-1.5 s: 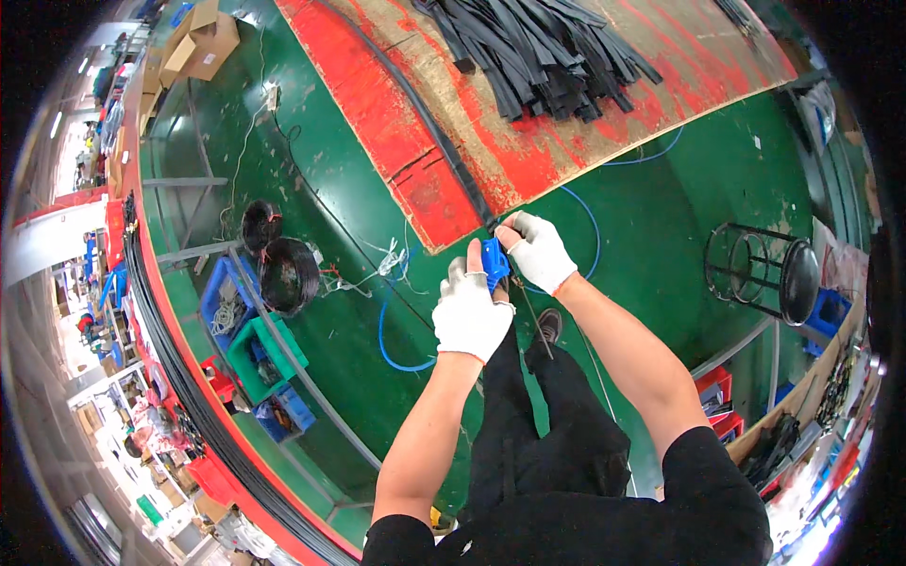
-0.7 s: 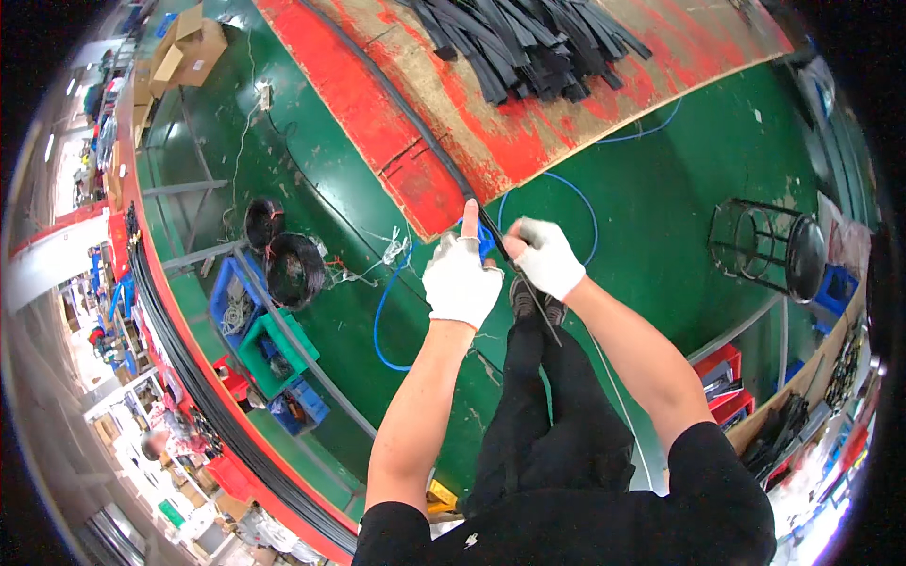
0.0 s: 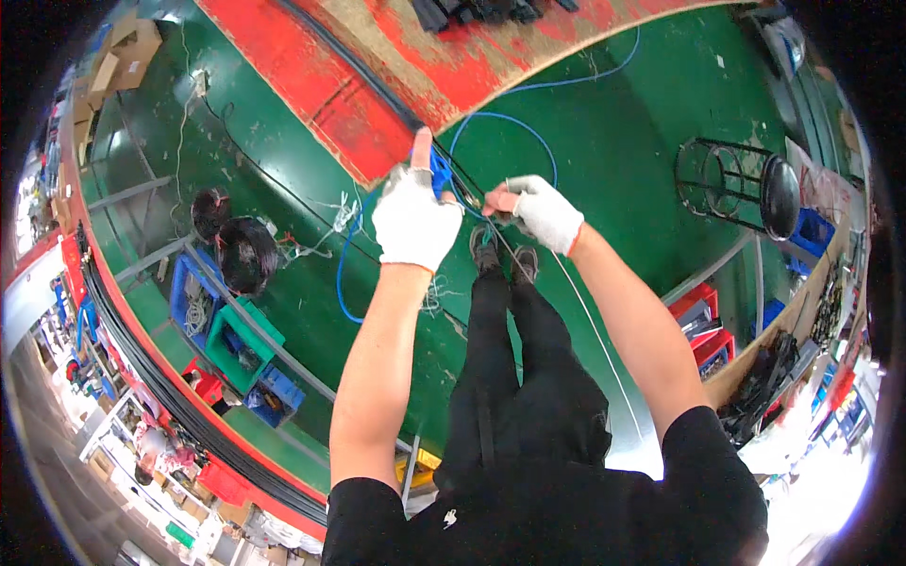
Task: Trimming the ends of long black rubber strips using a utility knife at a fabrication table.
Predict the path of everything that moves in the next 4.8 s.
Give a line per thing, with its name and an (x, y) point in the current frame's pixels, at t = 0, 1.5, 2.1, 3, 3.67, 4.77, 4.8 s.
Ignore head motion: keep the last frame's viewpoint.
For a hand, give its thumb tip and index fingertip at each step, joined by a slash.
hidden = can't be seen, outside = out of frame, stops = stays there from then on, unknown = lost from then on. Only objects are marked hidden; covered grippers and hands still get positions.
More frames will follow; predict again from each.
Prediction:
blue air blow gun: (439, 173) (441, 172) (399, 145) (435, 116) (474, 140) (463, 215) (462, 215)
long black sleeved cable: (362, 71) (364, 72) outside outside outside (297, 10) (294, 12)
left hand: (439, 196)/(420, 129) (444, 197)/(418, 130) (428, 148)/(397, 144) (431, 130)/(423, 116) (457, 154)/(450, 131) (463, 228)/(429, 167) (463, 227)/(427, 165)
right hand: (488, 196)/(489, 214) (483, 201)/(478, 216) (468, 203)/(468, 206) (479, 208)/(479, 203) (487, 192)/(486, 196) (485, 205)/(481, 209) (485, 208)/(481, 210)

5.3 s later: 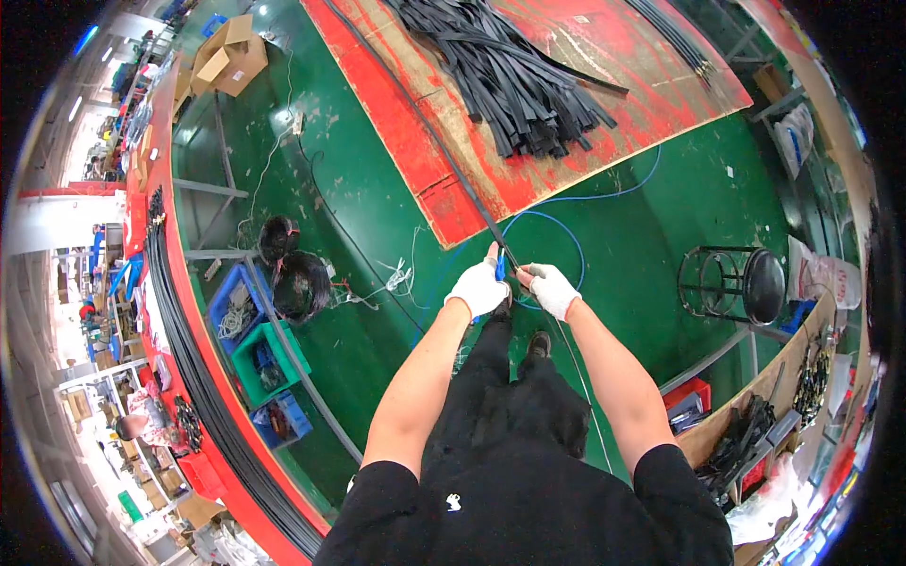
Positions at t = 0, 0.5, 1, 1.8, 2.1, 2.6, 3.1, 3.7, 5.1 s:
blue air blow gun: (500, 267) (501, 264) (502, 263) (506, 263) (509, 267) (513, 279) (514, 284) (516, 293) (489, 270)
long black sleeved cable: (422, 119) (434, 133) (442, 143) (445, 145) (444, 142) (405, 83) (407, 88) (415, 102) (435, 136)
thin metal wire with green loop: (580, 376) (583, 376) (582, 368) (584, 374) (595, 407) hidden hidden hidden (584, 382)
left hand: (502, 285)/(489, 243) (505, 284)/(489, 242) (509, 281)/(490, 239) (506, 272)/(492, 230) (509, 273)/(498, 237) (514, 287)/(503, 253) (515, 292)/(504, 260) (514, 293)/(505, 267) (498, 273)/(481, 254)

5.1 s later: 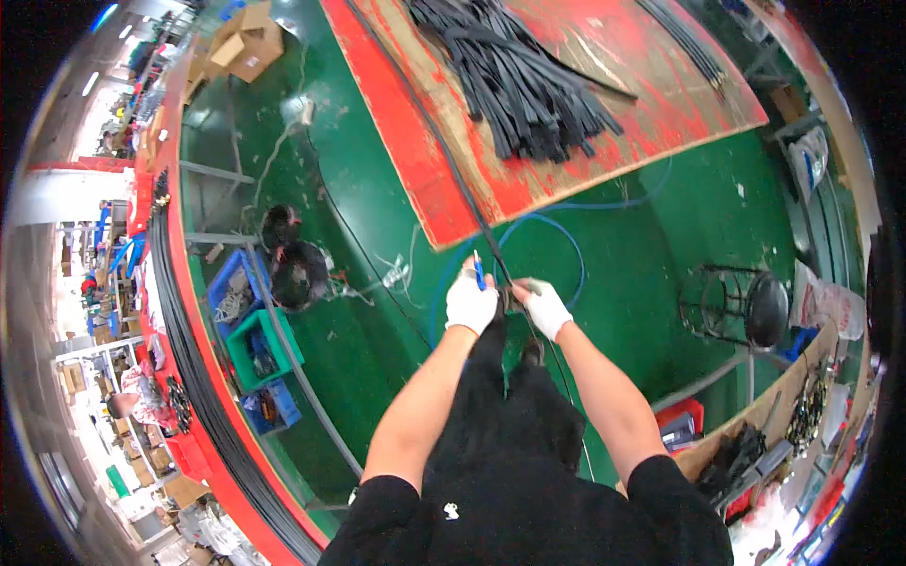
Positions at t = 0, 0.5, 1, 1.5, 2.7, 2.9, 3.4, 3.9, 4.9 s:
blue air blow gun: (480, 273) (484, 239) (490, 235) (490, 223) (513, 198) (514, 193) (521, 185) (523, 189) (692, 28)
long black sleeved cable: (435, 132) (387, 48) (362, 26) (344, 26) (336, 16) (339, 16) (338, 10) outside outside
thin metal wire with green loop: (569, 396) (560, 373) (556, 371) (564, 361) (587, 347) (599, 342) (591, 333) (591, 342) (746, 186)
left hand: (489, 277)/(473, 256) (500, 239)/(491, 238) (498, 240)/(497, 237) (502, 227)/(499, 224) (527, 202)/(526, 200) (527, 197)/(525, 195) (538, 192)/(535, 190) (539, 190)/(528, 186) (701, 37)/(694, 38)
right hand: (513, 289)/(509, 290) (514, 288)/(511, 288) (513, 290)/(510, 288) (524, 270)/(523, 280) (548, 246)/(542, 253) (566, 232)/(557, 240) (548, 243)/(545, 254) (556, 249)/(550, 256) (720, 71)/(710, 80)

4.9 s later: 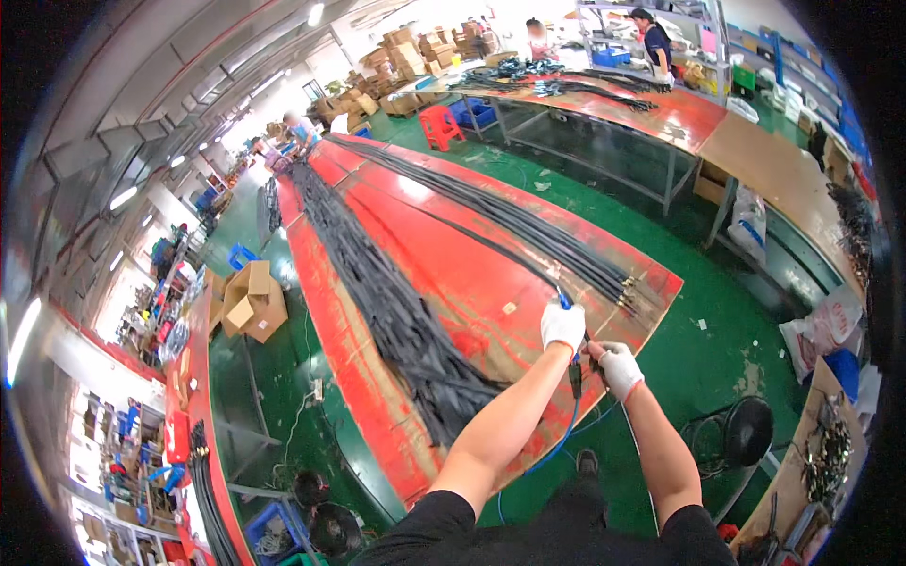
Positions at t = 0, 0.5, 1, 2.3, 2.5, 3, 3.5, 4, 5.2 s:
blue air blow gun: (565, 301) (547, 363) (521, 375) (548, 404) (587, 425) (593, 423) (594, 424) (597, 419) (465, 506)
long black sleeved cable: (453, 225) (517, 251) (522, 255) (506, 226) (506, 226) (506, 226) (483, 210) (485, 196) (456, 242)
thin metal wire with green loop: (631, 432) hidden hidden (597, 400) (612, 411) (601, 432) (601, 430) (601, 427) (557, 472)
left hand: (573, 307)/(570, 310) (559, 360)/(551, 357) (533, 371)/(526, 365) (564, 410)/(561, 395) (593, 434)/(598, 416) (605, 424)/(600, 415) (604, 424)/(599, 416) (606, 421)/(602, 414) (479, 505)/(478, 492)
right hand: (590, 343)/(585, 356) (601, 359)/(597, 368) (602, 367)/(601, 376) (570, 357)/(565, 367) (558, 350)/(551, 362) (579, 301)/(583, 302) (558, 305)/(560, 308) (589, 293)/(594, 296) (559, 495)/(563, 493)

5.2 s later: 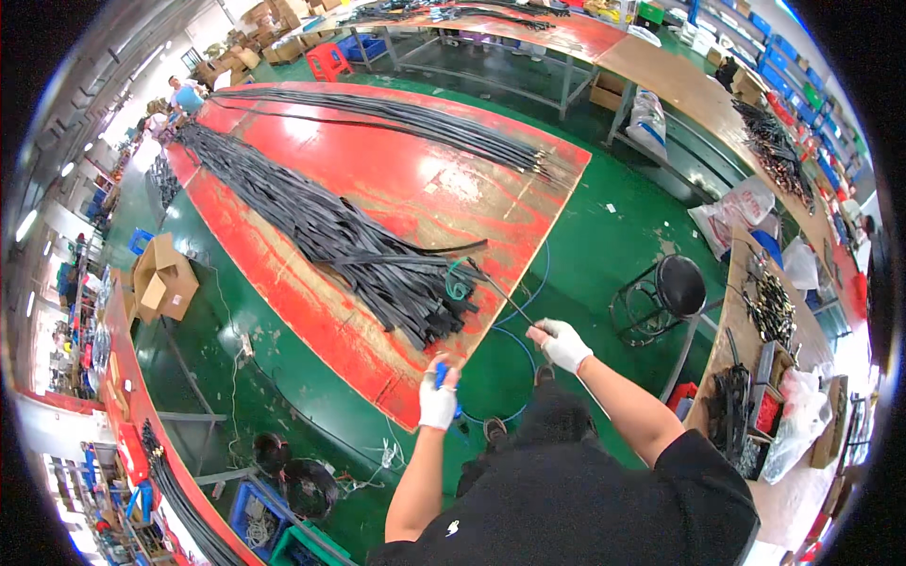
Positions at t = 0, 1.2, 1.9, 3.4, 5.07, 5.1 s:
blue air blow gun: (440, 375) (459, 408) (489, 305) (530, 267) (514, 275) (511, 278)
long black sleeved cable: (382, 127) (382, 127) (382, 127) (394, 68) hidden hidden
thin metal wire with green loop: (521, 313) (514, 328) (510, 322) (507, 257) (511, 280) (514, 286)
left hand: (455, 370)/(448, 356) (470, 398)/(458, 396) (501, 298)/(504, 305) (543, 267)/(538, 272) (523, 273)/(524, 275) (519, 278)/(522, 280)
right hand: (531, 333)/(532, 336) (518, 335)/(513, 339) (455, 267)/(451, 267) (493, 114)/(496, 122) (523, 235)/(516, 226) (518, 246)/(511, 233)

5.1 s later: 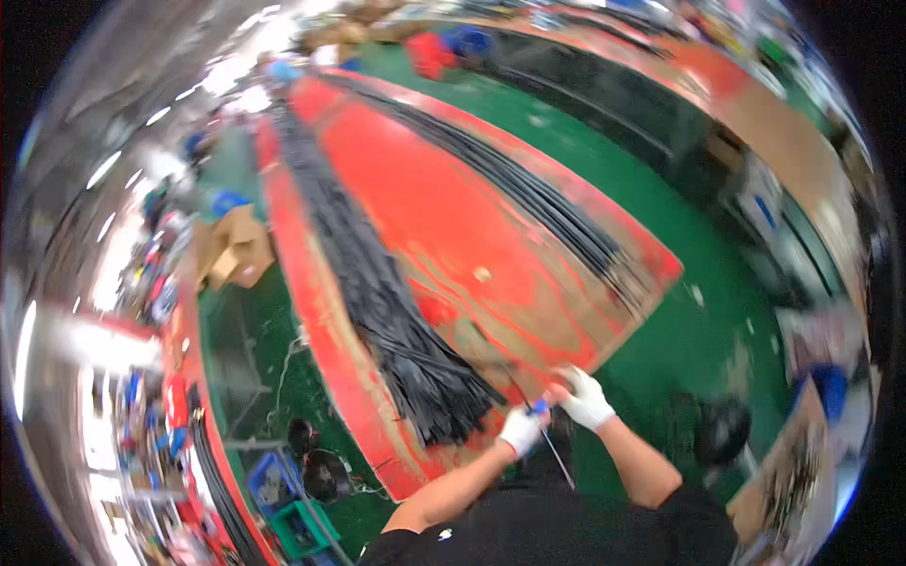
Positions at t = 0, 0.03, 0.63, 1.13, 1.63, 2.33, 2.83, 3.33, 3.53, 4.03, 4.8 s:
blue air blow gun: (538, 409) (535, 409) (481, 465) (386, 486) (383, 473) (372, 341) (347, 366) (390, 354) (395, 356) (405, 378) (375, 389)
thin metal wire with green loop: (532, 413) (534, 419) (457, 423) (493, 498) (490, 513) (483, 493) (486, 482) (474, 493) (483, 499) (486, 514) (495, 517)
flat black rubber strip: hidden hidden hidden hidden hidden (351, 305) (316, 296) (355, 317) (364, 323) (377, 349) (370, 355)
left hand: (548, 411)/(550, 411) (543, 414)/(546, 415) (494, 475)/(494, 462) (393, 487)/(392, 481) (390, 477)/(386, 471) (378, 340)/(376, 347) (354, 368)/(349, 367) (394, 361)/(390, 359) (404, 359)/(394, 357) (410, 388)/(401, 379) (385, 396)/(385, 398)
right hand: (555, 386)/(557, 366) (541, 402)/(545, 376) (446, 434)/(452, 426) (456, 445)/(458, 437) (455, 470)/(459, 440) (456, 442)/(498, 417) (476, 419)/(485, 413) (453, 432)/(463, 433) (464, 437)/(474, 437) (477, 449)/(482, 456) (484, 454)/(489, 459)

